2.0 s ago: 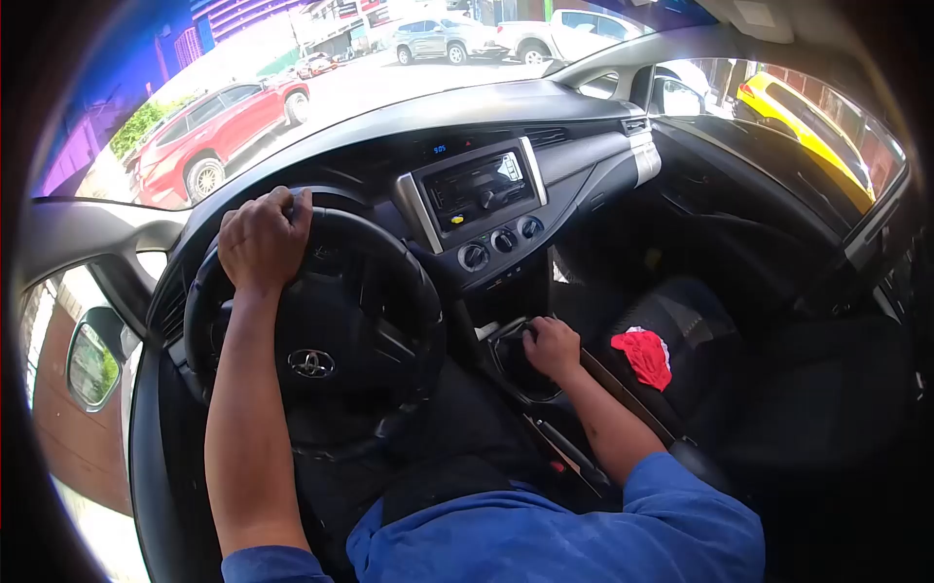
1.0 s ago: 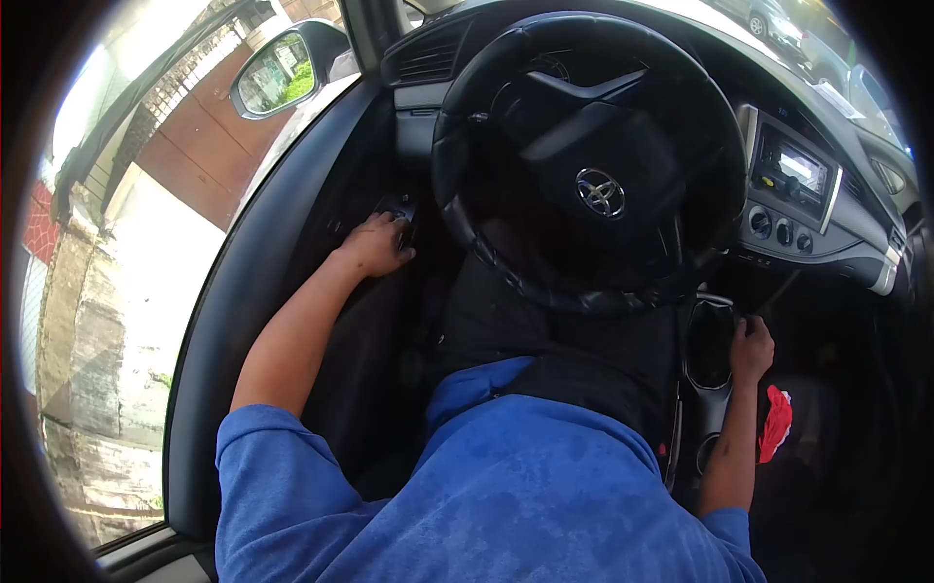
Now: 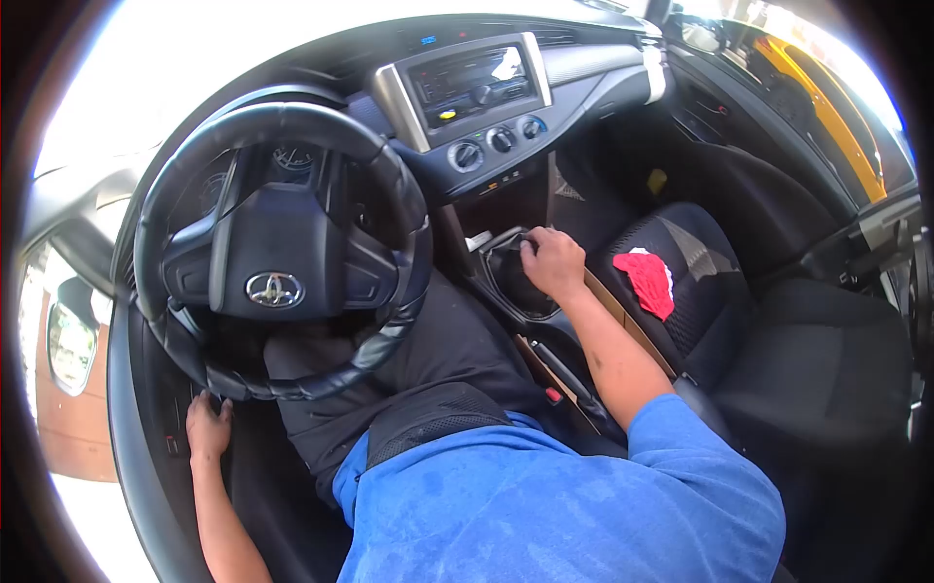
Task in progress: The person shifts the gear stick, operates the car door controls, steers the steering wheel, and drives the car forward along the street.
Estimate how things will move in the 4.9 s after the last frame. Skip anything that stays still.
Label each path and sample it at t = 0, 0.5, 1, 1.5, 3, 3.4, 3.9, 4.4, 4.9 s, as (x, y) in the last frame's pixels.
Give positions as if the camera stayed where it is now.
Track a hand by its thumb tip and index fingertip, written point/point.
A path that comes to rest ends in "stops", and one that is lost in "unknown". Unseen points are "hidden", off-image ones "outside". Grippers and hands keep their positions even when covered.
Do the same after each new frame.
red and white cloth: (648, 281) (648, 281) (648, 281) (648, 281) (648, 281) (648, 281) (634, 292) (659, 303) (662, 302)
left hand: (223, 404)/(204, 392) (226, 406)/(205, 394) (226, 407)/(205, 394) (227, 410)/(207, 398) (227, 409)/(208, 398) (128, 144)/(141, 160) (350, 102)/(301, 121) (332, 136)/(308, 130) (347, 111)/(314, 119)
right hand: (527, 243)/(532, 242) (527, 244)/(533, 242) (527, 244)/(532, 242) (527, 243)/(532, 241) (526, 244)/(532, 241) (624, 233)/(627, 228) (649, 288)/(658, 281) (690, 302)/(695, 302) (692, 300)/(695, 296)

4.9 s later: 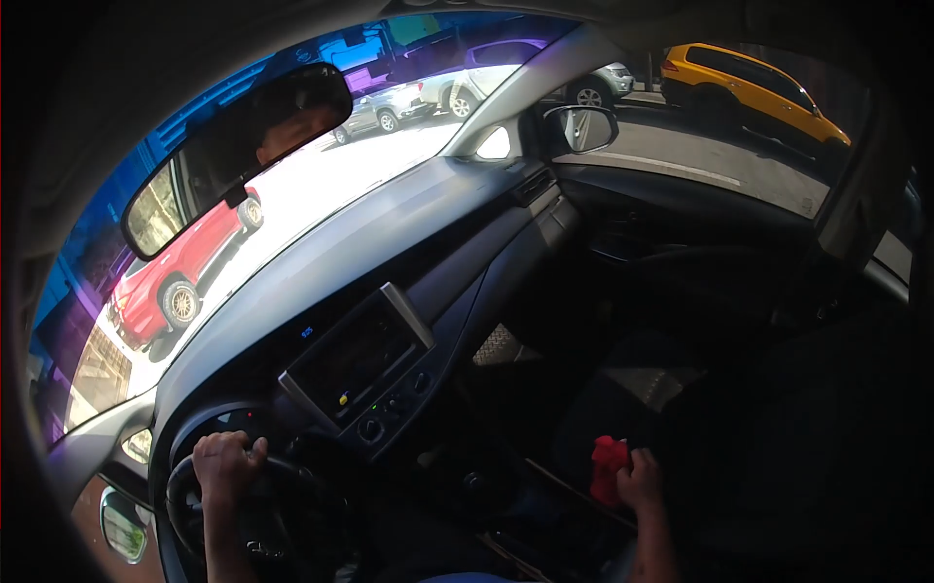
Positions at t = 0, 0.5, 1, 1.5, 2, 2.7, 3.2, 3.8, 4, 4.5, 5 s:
red and white cloth: (609, 468) (592, 442) (575, 480) stops
left hand: (260, 446)/(244, 453) (189, 547)/(153, 490) unknown
right hand: (627, 468)/(630, 462) (601, 461)/(606, 437) unknown

